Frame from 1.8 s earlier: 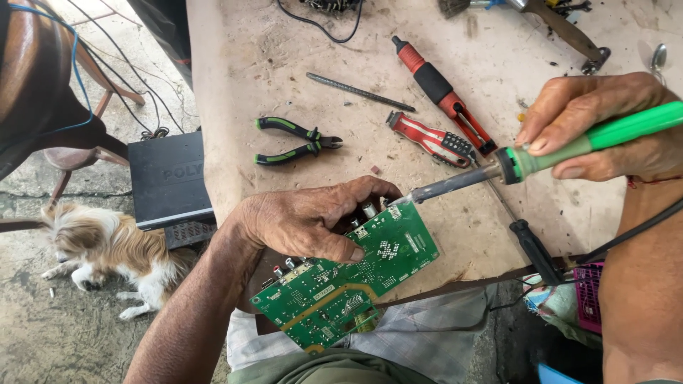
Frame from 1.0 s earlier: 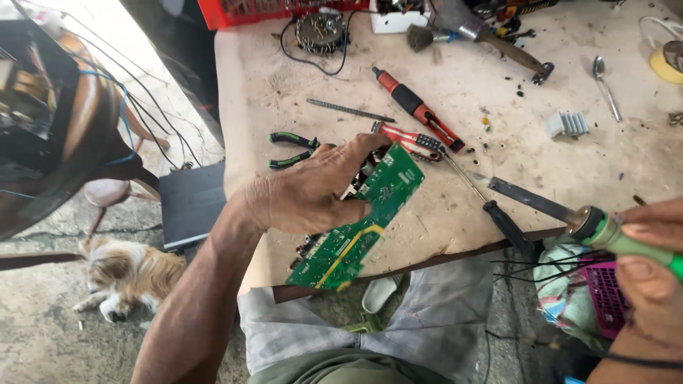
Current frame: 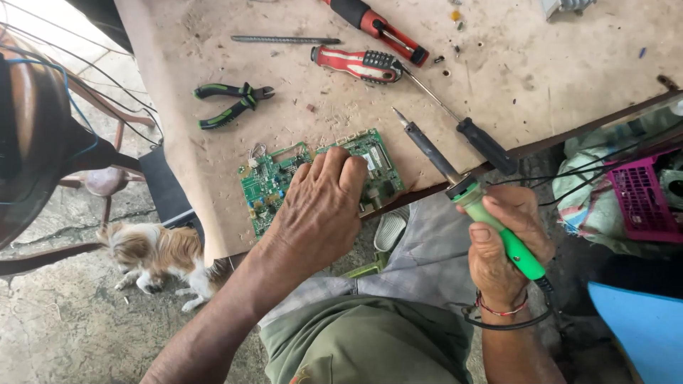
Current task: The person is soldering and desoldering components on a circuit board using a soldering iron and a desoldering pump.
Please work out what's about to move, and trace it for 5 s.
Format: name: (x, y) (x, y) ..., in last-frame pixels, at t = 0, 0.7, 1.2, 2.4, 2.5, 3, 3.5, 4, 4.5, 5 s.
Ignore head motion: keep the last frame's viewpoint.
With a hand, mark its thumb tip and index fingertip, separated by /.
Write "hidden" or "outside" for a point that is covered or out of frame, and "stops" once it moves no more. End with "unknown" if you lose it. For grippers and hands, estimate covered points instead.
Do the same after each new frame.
green-handled soldering iron: (467, 193) (505, 224) (506, 235) (494, 246) (496, 246) (490, 240) (486, 251) (511, 231) (413, 149) (413, 150)
left hand: (332, 199)/(354, 180) (324, 214)/(351, 206) (348, 206)/(355, 211) (366, 198)/(366, 221) (363, 197)/(365, 221) (363, 199)/(368, 214) (341, 205)/(363, 179) (349, 209)/(365, 172) (347, 202)/(360, 167) (364, 200)/(369, 184)
right hand: (476, 226)/(485, 203) (535, 273)/(541, 244) (560, 291)/(542, 249) (538, 298)/(528, 264) (539, 298)/(530, 264) (534, 289)/(523, 256) (530, 302)/(518, 265) (550, 300)/(546, 251) (395, 202)/(405, 182) (397, 199)/(405, 176)

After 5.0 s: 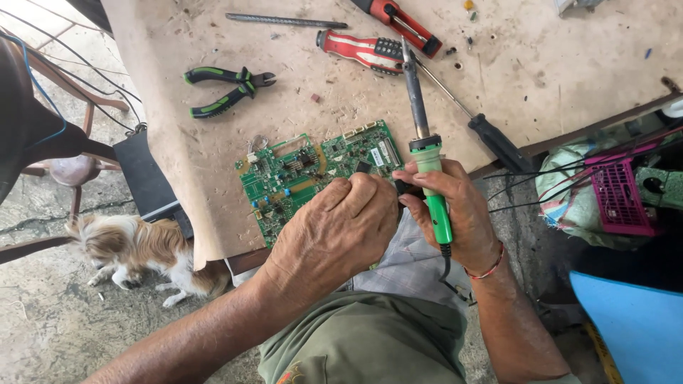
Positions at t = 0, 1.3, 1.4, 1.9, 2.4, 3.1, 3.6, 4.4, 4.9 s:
green circuit board: (322, 181) (320, 168) (317, 170) (308, 173) (329, 151) (329, 141) (325, 135) (312, 168) (304, 187)
green-handled soldering iron: (425, 147) (424, 103) (423, 100) (458, 93) (496, 198) (470, 206) (465, 205) (469, 208) (478, 218)
left hand: (378, 201)/(382, 184) (349, 201)/(363, 167) (346, 202)/(360, 168) (338, 202)/(348, 152) (319, 156)/(342, 100) (339, 131)/(351, 93) (331, 116)/(332, 78) (328, 167)/(337, 163) (318, 231)/(294, 198)
right hand: (405, 198)/(417, 174) (404, 187)/(417, 148) (403, 187)/(415, 147) (414, 192)/(445, 145) (492, 238)/(474, 223) (469, 264)/(471, 235) (464, 262)/(469, 232) (467, 256)/(478, 238) (485, 250)/(454, 235)

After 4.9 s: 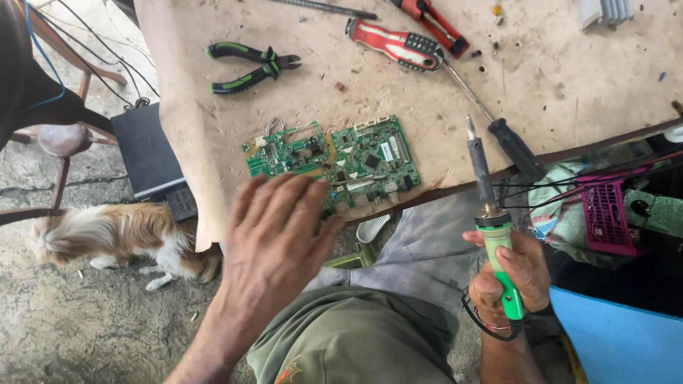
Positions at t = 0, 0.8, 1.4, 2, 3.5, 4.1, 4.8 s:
green circuit board: (331, 171) (331, 171) (331, 171) (335, 170) (362, 136) (361, 130) (358, 133)
green-handled soldering iron: (492, 221) (471, 217) (457, 216) (476, 194) (471, 47) (473, 40) (478, 57)
left hand: (343, 218)/(322, 182) (289, 238)/(266, 219) (291, 228)/(278, 213) (297, 228)/(281, 210) (274, 181)/(269, 158) (282, 158)/(273, 139) (273, 151)/(263, 129)
right hand: (497, 253)/(465, 235) (463, 272)/(468, 248) (451, 271)/(456, 246) (458, 241)/(467, 233) (443, 107)/(465, 95) (446, 100)/(467, 84) (447, 115)/(472, 102)

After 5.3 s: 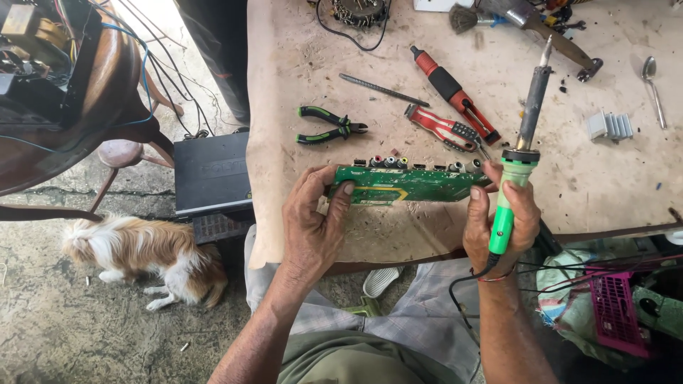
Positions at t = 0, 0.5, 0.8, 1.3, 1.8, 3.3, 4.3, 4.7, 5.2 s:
green circuit board: (411, 183) (409, 186) (409, 185) (407, 187) (401, 210) (346, 235) (353, 233) stops
green-handled soldering iron: (520, 157) (523, 164) (522, 162) (523, 164) (520, 174) (445, 294) (424, 256) (425, 258) (414, 254)
left hand: (347, 182)/(347, 168) (346, 185)/(346, 170) (348, 186)/(347, 175) (344, 189)/(343, 176) (340, 196)/(338, 177) (304, 190)/(309, 168) (311, 188)/(310, 167) stops
right hand: (478, 187)/(505, 184) (477, 196)/(508, 192) (477, 195)/(509, 192) (483, 199)/(512, 197) (477, 213)/(510, 202) (458, 341)/(464, 310) (443, 284)/(449, 259) (442, 285)/(448, 260) (428, 282)/(429, 262)

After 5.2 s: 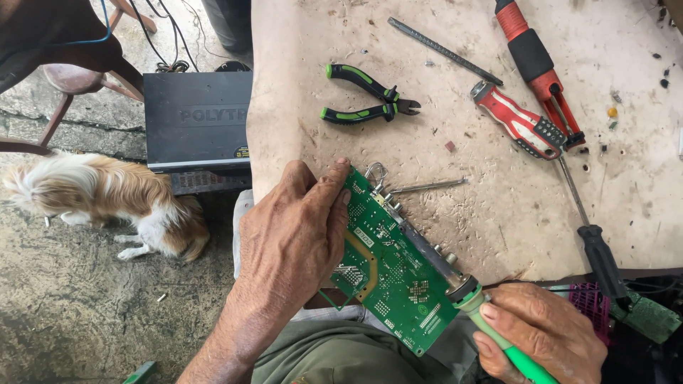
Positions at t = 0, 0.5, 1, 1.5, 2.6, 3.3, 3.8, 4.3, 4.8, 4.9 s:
green-handled soldering iron: (465, 291) (469, 286) (469, 282) (474, 279) (463, 291) (473, 278) (482, 270) (484, 271) (476, 279) (474, 284)
right hand: (481, 331)/(488, 309) (488, 330)/(495, 304) (491, 328)/(498, 298) (503, 322)/(506, 286) (478, 335)/(483, 311) (498, 325)/(502, 291) (509, 314)/(510, 276) (511, 314)/(512, 278) (497, 324)/(504, 292) (494, 329)/(502, 300)

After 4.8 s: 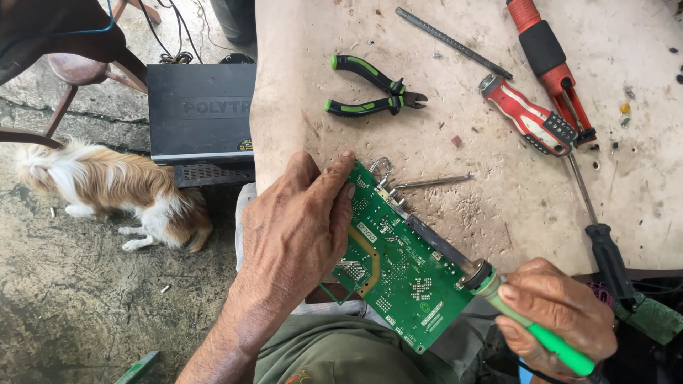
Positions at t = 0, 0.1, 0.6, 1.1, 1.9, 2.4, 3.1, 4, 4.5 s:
left hand: (349, 188)/(350, 157) (349, 188)/(350, 157) (348, 189)/(349, 159) (352, 194)/(352, 164) (355, 202)/(348, 167) (353, 202)/(348, 172) stops

